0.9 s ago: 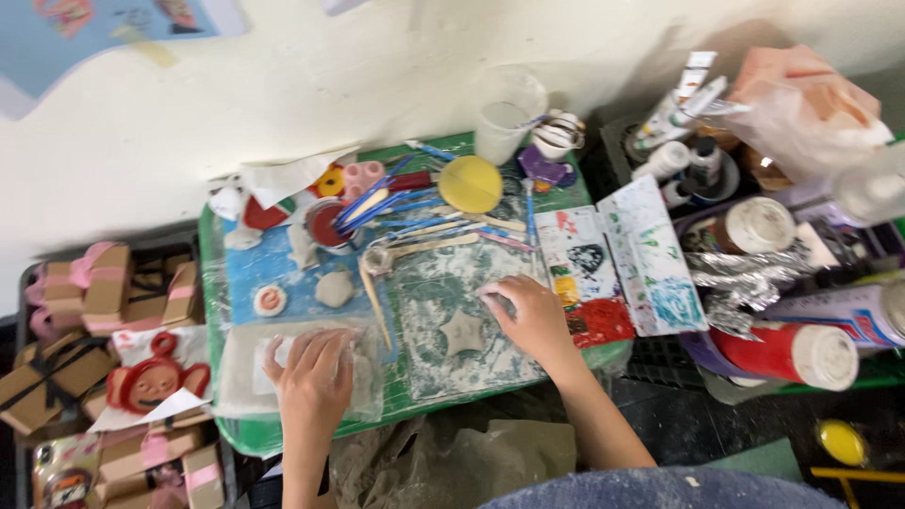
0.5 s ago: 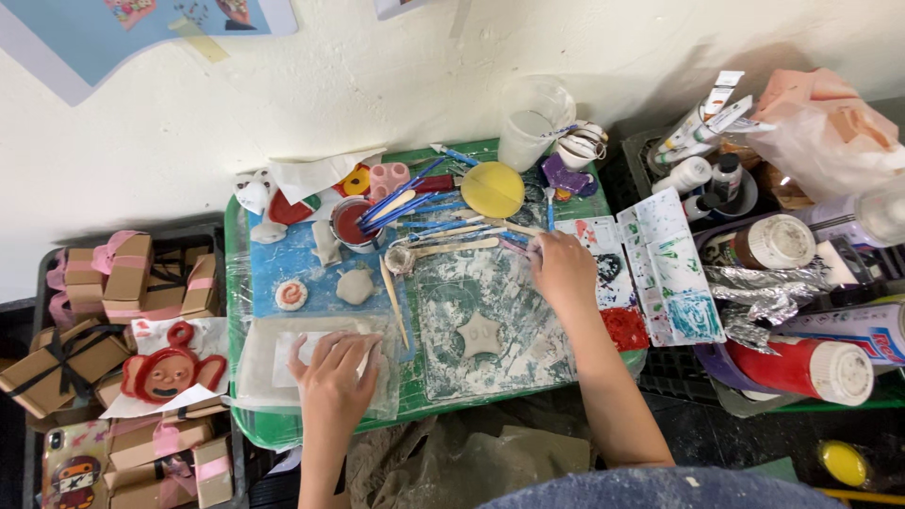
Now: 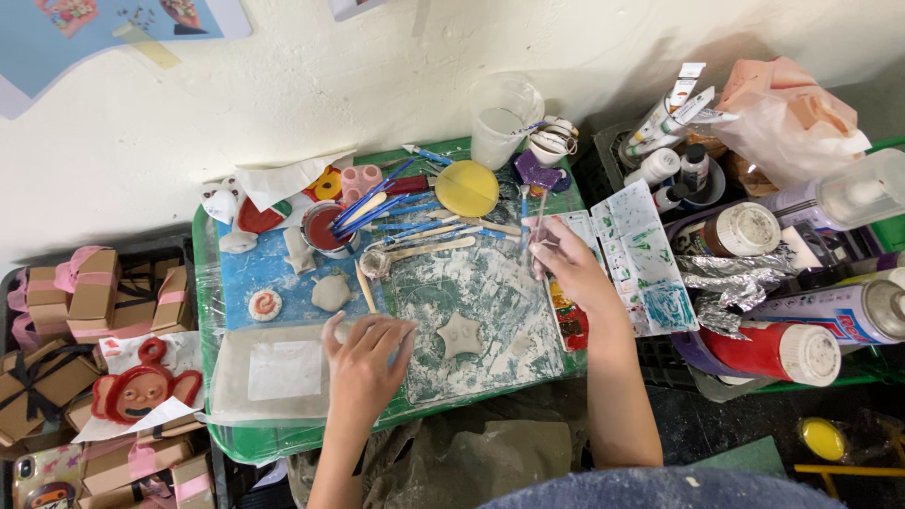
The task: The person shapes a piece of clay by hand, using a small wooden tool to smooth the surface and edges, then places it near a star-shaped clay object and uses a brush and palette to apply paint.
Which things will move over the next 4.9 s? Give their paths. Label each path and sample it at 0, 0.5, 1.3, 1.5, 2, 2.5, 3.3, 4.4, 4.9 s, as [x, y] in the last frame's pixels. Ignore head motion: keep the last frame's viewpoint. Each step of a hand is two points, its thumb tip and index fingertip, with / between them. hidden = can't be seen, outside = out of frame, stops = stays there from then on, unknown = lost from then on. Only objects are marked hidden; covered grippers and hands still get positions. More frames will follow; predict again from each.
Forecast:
pink-handled craft tool: [539, 229] [534, 278] [576, 314] [581, 322] [597, 298] [595, 279] [592, 274] [593, 271] [581, 267]
left hand: [409, 335]/[410, 328] [508, 312]/[504, 294] [525, 338]/[524, 330] [530, 347]/[524, 343] [466, 281]/[453, 245] [552, 348]/[550, 310] [550, 351]/[546, 320] stops
right hand: [530, 252]/[525, 230] [537, 284]/[532, 270] [555, 332]/[559, 320] [558, 341]/[561, 332] [590, 297]/[591, 286] [581, 289]/[583, 279] [580, 287]/[577, 278] [587, 285]/[579, 277] [580, 278]/[581, 269]

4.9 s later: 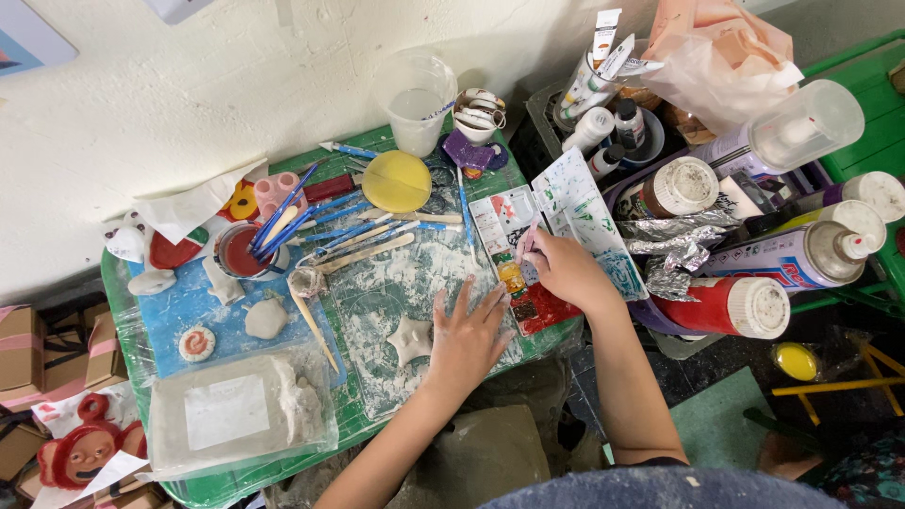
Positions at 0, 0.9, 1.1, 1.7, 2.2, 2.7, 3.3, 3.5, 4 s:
pink-handled craft tool: [527, 243] [539, 239] [538, 242] [537, 259] [538, 254] [540, 251] [565, 243] stops
left hand: [508, 334]/[502, 300] [508, 333]/[500, 299] [509, 335]/[500, 300] [509, 334]/[502, 300] [508, 335]/[501, 301] [510, 334]/[502, 299] [508, 290]/[504, 280] [508, 279]/[509, 277] [509, 278]/[509, 274]
right hand: [530, 253]/[530, 243] [532, 257]/[529, 248] [534, 262]/[529, 253] [531, 268]/[526, 263] [540, 267]/[535, 259] [535, 267]/[531, 260] [553, 258]/[548, 246] stops

